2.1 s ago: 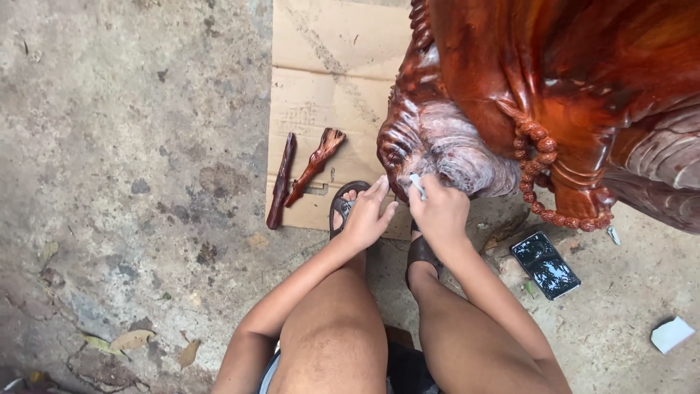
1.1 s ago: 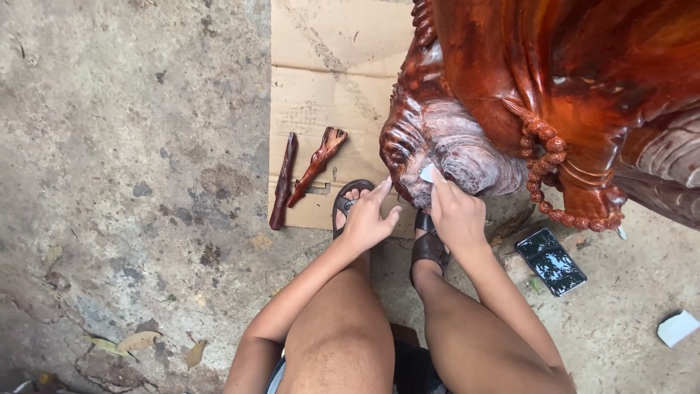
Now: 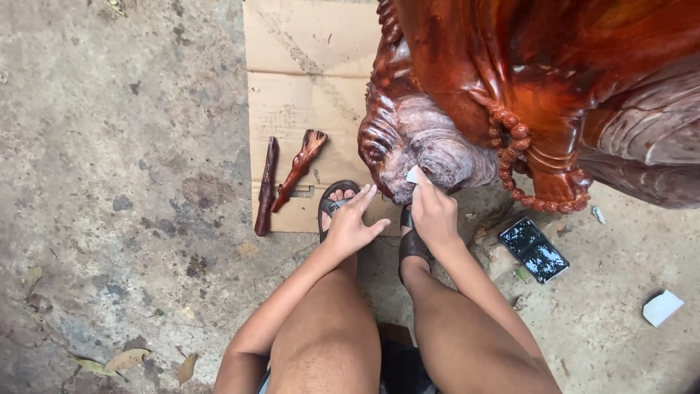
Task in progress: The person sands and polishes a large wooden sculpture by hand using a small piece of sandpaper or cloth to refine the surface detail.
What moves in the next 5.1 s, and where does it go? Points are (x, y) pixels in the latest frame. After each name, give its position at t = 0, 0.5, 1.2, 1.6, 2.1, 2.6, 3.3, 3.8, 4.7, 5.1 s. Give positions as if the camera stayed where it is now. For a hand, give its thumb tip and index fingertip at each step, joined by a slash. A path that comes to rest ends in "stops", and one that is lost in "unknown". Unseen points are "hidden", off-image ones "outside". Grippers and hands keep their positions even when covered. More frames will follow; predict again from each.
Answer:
small folded piece of sandpaper: (413, 175) (408, 181) (413, 193) (407, 194) (375, 185) (359, 138) (394, 144) (381, 144) (394, 145) (374, 148)
left hand: (385, 223)/(375, 187) (377, 211)/(376, 186) (367, 210)/(376, 207) (378, 216)/(381, 217) (369, 192)/(378, 188) (364, 140)/(365, 135) (394, 146)/(395, 143) (376, 148)/(384, 141) (391, 143)/(399, 145) (364, 139)/(376, 140)
right hand: (420, 184)/(416, 172) (416, 191)/(411, 177) (421, 195)/(413, 180) (414, 203)/(410, 192) (386, 211)/(380, 195) (414, 206)/(407, 192) (416, 206)/(411, 194) (419, 206)/(412, 194) stops

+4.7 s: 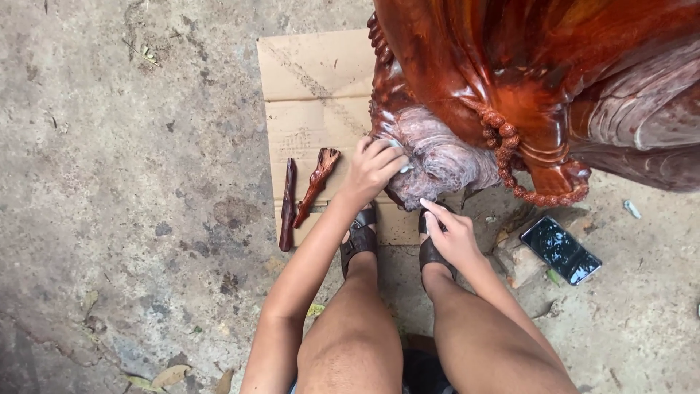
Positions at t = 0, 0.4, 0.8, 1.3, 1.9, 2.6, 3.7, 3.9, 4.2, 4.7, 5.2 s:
small folded piece of sandpaper: (400, 156) (382, 161) (364, 152) (390, 166) (383, 152) (383, 154) (397, 150) (369, 146) (375, 148) (361, 148) (365, 147)
left hand: (397, 155)/(405, 156) (373, 152)/(384, 153) (351, 148)/(363, 145) (380, 164)/(391, 161) (379, 157)/(384, 156) (383, 154)/(386, 156) (383, 152)/(398, 146) (357, 151)/(373, 147) (361, 150)/(378, 147) (352, 150)/(364, 150) (350, 152)/(367, 149)
right hand: (430, 215)/(422, 204) (431, 216)/(422, 204) (433, 214)/(424, 204) (429, 215)/(421, 204) (434, 214)/(425, 203) (440, 215)/(431, 205) (441, 216)/(431, 208) (441, 215)/(431, 208) (440, 216)/(429, 208) (435, 221)/(424, 213) (437, 225)/(427, 218)

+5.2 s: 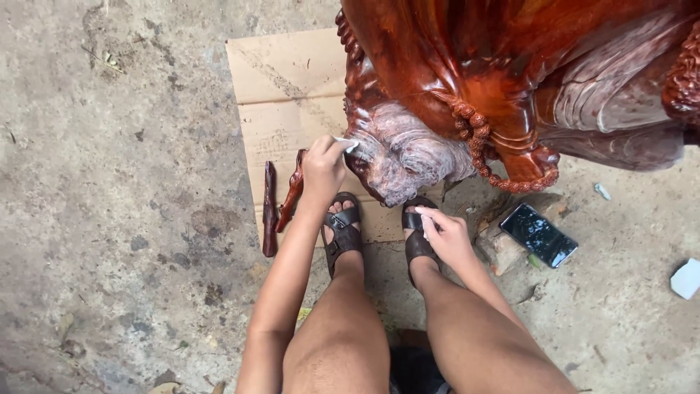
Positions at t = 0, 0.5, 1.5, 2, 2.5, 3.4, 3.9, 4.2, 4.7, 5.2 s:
small folded piece of sandpaper: (350, 144) (383, 149) (361, 145) (345, 135) (394, 152) (356, 130) (364, 131) (369, 128) (352, 126) (352, 123)
left hand: (335, 150)/(352, 146) (367, 148)/(381, 147) (349, 145)/(358, 147) (332, 138)/(346, 135) (381, 145)/(393, 147) (342, 125)/(357, 126) (348, 129)/(364, 127) (352, 133)/(368, 129) (338, 125)/(352, 121) (338, 126)/(351, 119)

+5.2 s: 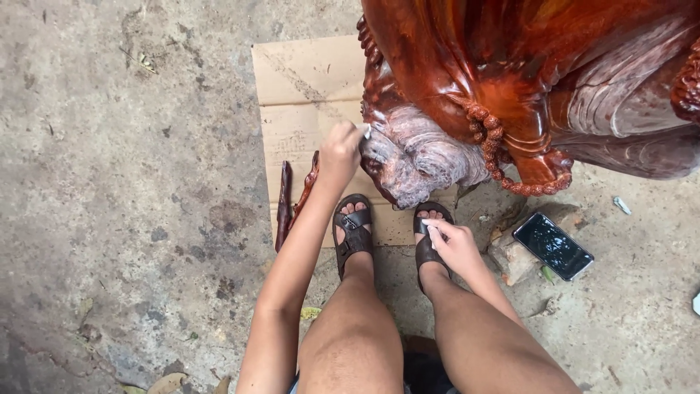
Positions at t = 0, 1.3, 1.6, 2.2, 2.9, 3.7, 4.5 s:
small folded piece of sandpaper: (366, 132) (384, 144) (381, 143) (361, 133) (381, 137) (375, 126) (378, 140)
left hand: (353, 135)/(366, 129) (367, 147)/(379, 141) (367, 151)/(378, 148) (359, 141)/(369, 144) (380, 146)/(389, 151) (366, 142)/(377, 134) (368, 152)/(380, 145)

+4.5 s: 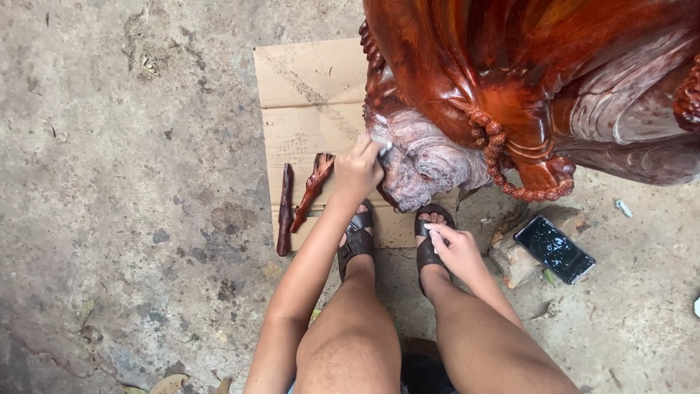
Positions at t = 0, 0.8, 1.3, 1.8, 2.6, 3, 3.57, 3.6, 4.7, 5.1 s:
small folded piece of sandpaper: (382, 143) (384, 149) (374, 123) (366, 115) (367, 120) (366, 122) (372, 129) (372, 131) (370, 135) (361, 157)
left hand: (371, 155)/(383, 148) (384, 157)/(386, 156) (367, 130)/(375, 119) (365, 121)/(366, 124) (364, 125)/(369, 124) (363, 127)/(368, 127) (367, 137)/(375, 131) (366, 140)/(374, 134) (366, 144)/(373, 137) (358, 161)/(366, 161)

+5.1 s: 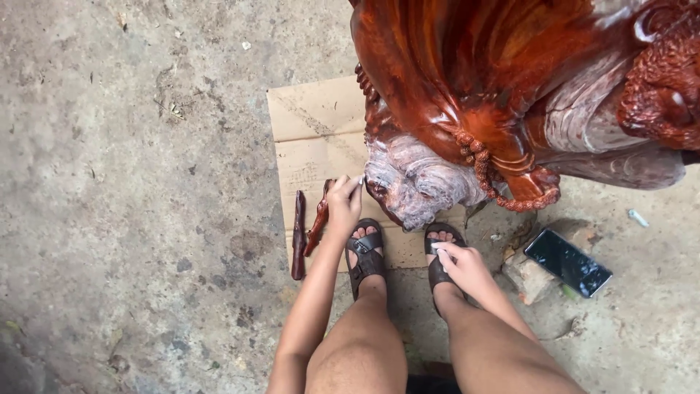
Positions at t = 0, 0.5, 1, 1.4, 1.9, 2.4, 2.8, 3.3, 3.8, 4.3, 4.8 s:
small folded piece of sandpaper: (362, 180) (355, 169) (376, 161) (377, 168) (382, 147) (383, 144) (388, 141) (387, 146) (382, 155) (381, 151) (377, 136)
left hand: (360, 183)/(367, 184) (356, 172)/(361, 169) (373, 169)/(377, 163) (376, 177)/(379, 173) (384, 162)/(386, 160) (379, 159)/(383, 149) (382, 151)/(386, 141) (378, 157)/(387, 146) (377, 165)/(387, 155) (375, 162)/(388, 150) (367, 144)/(376, 134)

